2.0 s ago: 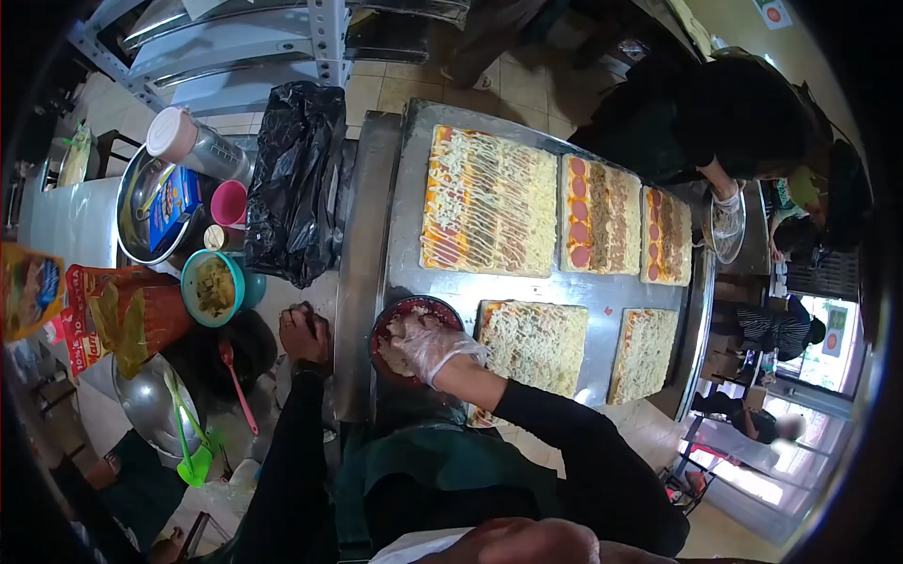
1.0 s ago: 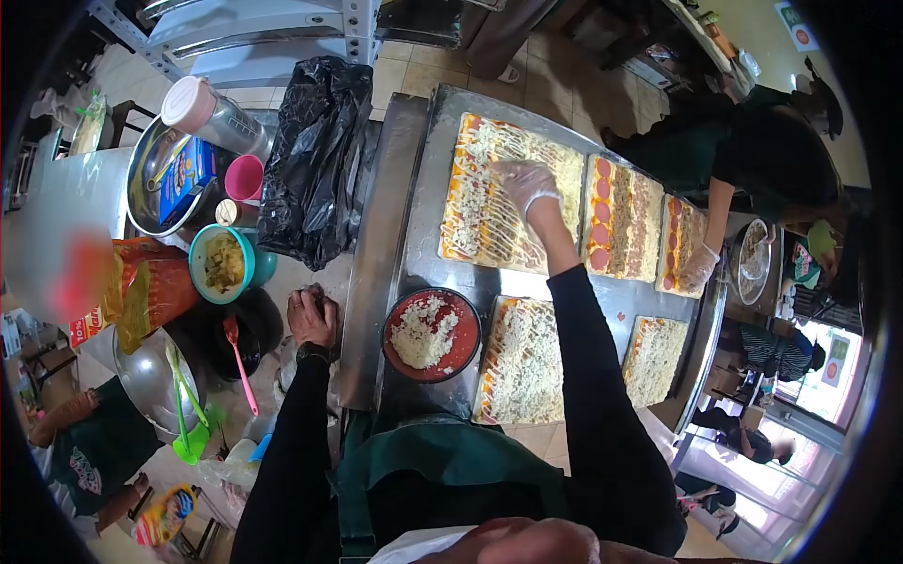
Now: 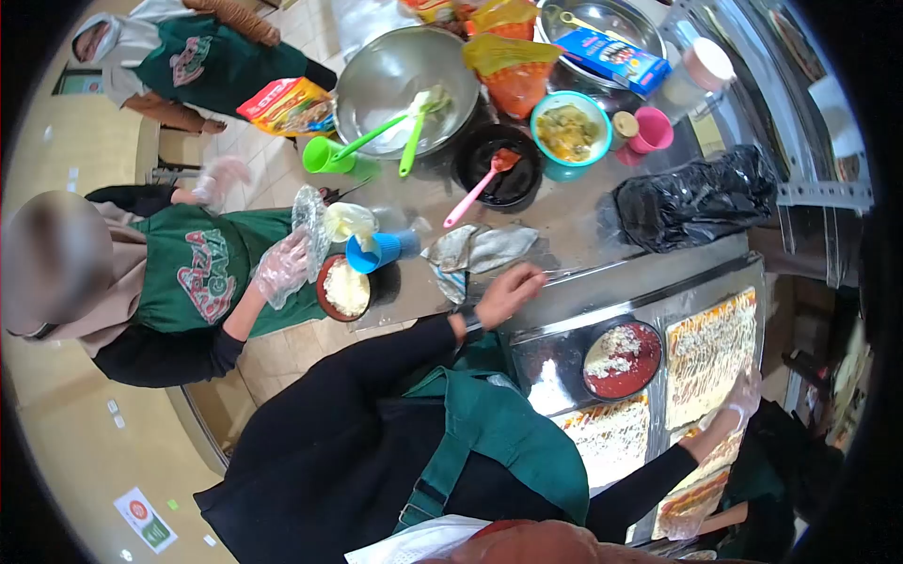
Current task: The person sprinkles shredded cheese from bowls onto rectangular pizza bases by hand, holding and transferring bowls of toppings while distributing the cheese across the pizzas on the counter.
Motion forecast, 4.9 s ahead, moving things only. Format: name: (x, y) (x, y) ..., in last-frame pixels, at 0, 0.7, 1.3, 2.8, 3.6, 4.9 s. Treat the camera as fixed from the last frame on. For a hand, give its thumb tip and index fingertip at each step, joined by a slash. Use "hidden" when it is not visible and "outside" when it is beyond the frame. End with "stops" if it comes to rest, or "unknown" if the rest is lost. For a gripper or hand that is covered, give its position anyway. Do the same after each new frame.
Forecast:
red bowl heaped with shredded cheese: (344, 288) (345, 295) (495, 309) (647, 312) (651, 348) (578, 233)
left hand: (541, 282)/(542, 284) (351, 324)/(354, 306) (443, 319)/(463, 288) (580, 310)/(594, 257) (600, 349)/(612, 300) (547, 248)/(562, 240)
right hand: (743, 372)/(753, 362) (611, 361)/(620, 343) (645, 383)/(653, 366) (643, 375)/(663, 360) (630, 348)/(647, 332) (613, 368)/(624, 353)

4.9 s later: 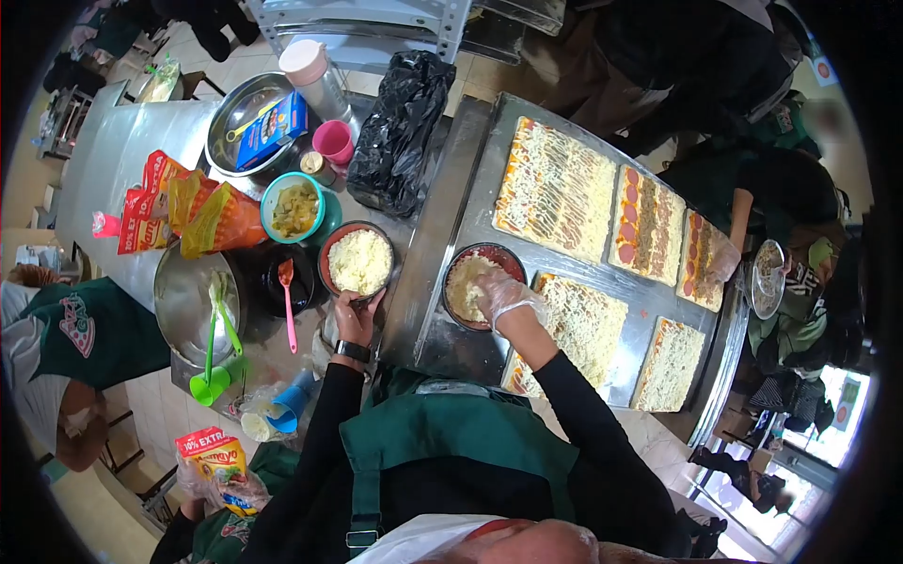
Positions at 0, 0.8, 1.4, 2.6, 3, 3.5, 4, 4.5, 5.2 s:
left hand: (355, 294)/(359, 276) (351, 307)/(343, 304) (374, 313)/(365, 311) stops
right hand: (483, 298)/(478, 281) (580, 210)/(576, 203) (604, 162)/(604, 156) (603, 223)/(598, 214) (514, 289)/(509, 266) (483, 297)/(478, 286) (553, 219)/(555, 214) (558, 189)/(558, 186) (578, 202)/(572, 201)

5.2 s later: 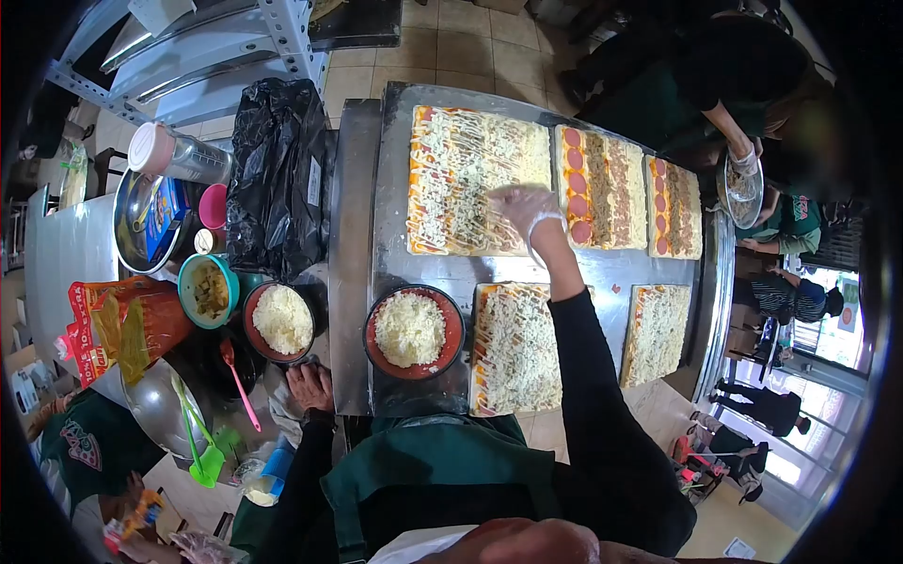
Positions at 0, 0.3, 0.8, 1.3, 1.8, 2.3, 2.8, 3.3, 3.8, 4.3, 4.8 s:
right hand: (502, 200)/(495, 198) (480, 139)/(479, 134) (443, 299)/(433, 286) (414, 338)/(412, 330) (508, 226)/(500, 218) (516, 218)/(517, 214) (522, 190)/(521, 181) (518, 224)/(520, 210) (411, 349)/(405, 336) (426, 348)/(421, 333) (523, 230)/(523, 220)

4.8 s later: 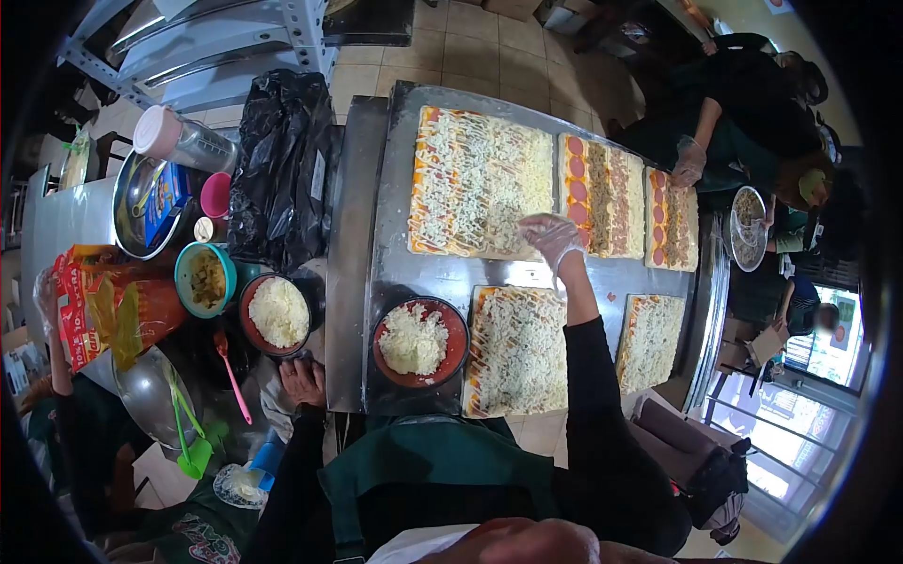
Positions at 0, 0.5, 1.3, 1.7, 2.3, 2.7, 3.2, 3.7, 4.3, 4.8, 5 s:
right hand: (523, 234)/(524, 224) (540, 141)/(537, 133) (553, 192)/(549, 188) (542, 230)/(541, 224) (435, 349)/(426, 325) (423, 354)/(421, 341) (542, 226)/(537, 221) (536, 165)/(525, 156) (556, 181)/(552, 176) (534, 136)/(528, 125) (513, 132)/(504, 123)

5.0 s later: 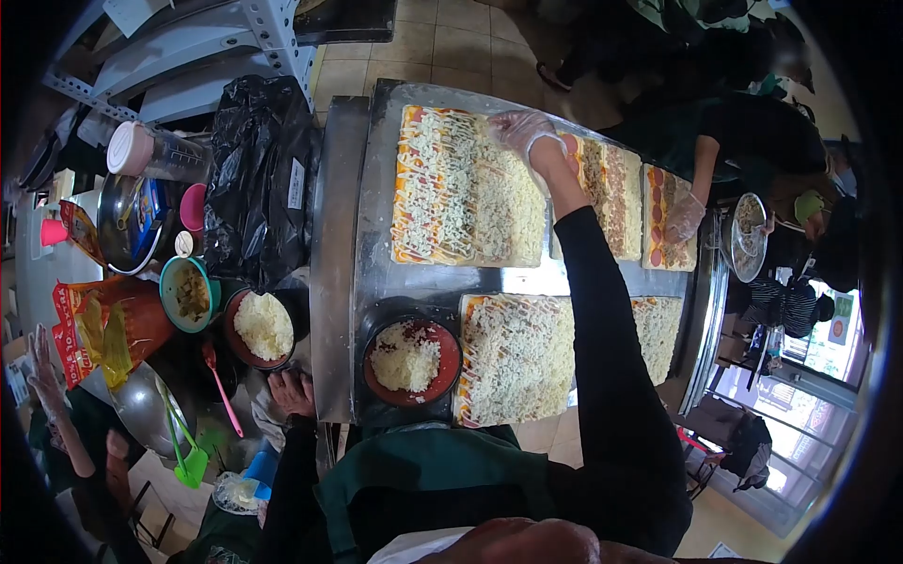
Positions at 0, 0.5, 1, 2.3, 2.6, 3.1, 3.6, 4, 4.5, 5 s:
red bowl of shredded cheese with black rim: (412, 360) (412, 360) (412, 360) (412, 360) (412, 360) (412, 360) (412, 360) (412, 360) (411, 366) (523, 432)
left hand: (305, 377)/(291, 372) (303, 378)/(292, 375) (303, 378)/(291, 375) (300, 376)/(292, 377) (300, 377)/(292, 377) (302, 377)/(292, 375) (301, 378)/(291, 378) (311, 409)/(316, 411) (399, 405)/(376, 368) (500, 470)/(478, 432)
right hand: (503, 131)/(493, 120) (415, 377)/(404, 353) (412, 377)/(406, 363) (422, 116)/(422, 113) (432, 158)/(430, 155) (477, 207)/(474, 205) (468, 228)/(459, 217) (434, 382)/(429, 358) (407, 413)/(394, 384) (518, 476)/(512, 460)

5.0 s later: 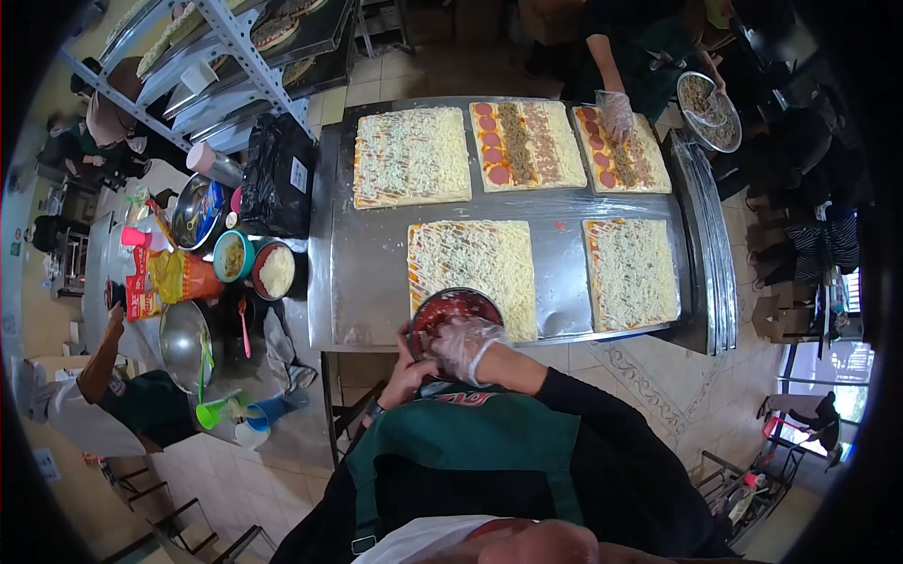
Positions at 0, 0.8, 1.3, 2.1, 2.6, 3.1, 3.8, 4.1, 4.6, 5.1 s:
red bowl of shredded cheese with black rim: (456, 324) (444, 332) (355, 332) (379, 296) (417, 294) (416, 294) (398, 302) (385, 310) (402, 299) (394, 298)
left hand: (434, 364)/(413, 324) (427, 366)/(403, 329) (353, 366)/(337, 346) (366, 331)/(354, 305) (394, 329)/(384, 295) (392, 331)/(387, 297) (378, 341)/(383, 320) (367, 345)/(372, 326) (224, 284)/(225, 282) (245, 259)/(254, 252)
right hand: (444, 362)/(439, 345) (495, 291)/(487, 285) (453, 256)/(454, 250) (476, 259)/(469, 245) (410, 329)/(400, 318) (420, 335)/(411, 322) (400, 332)/(388, 325) (417, 309)/(433, 271) (423, 306)/(423, 299) (414, 302)/(426, 291)

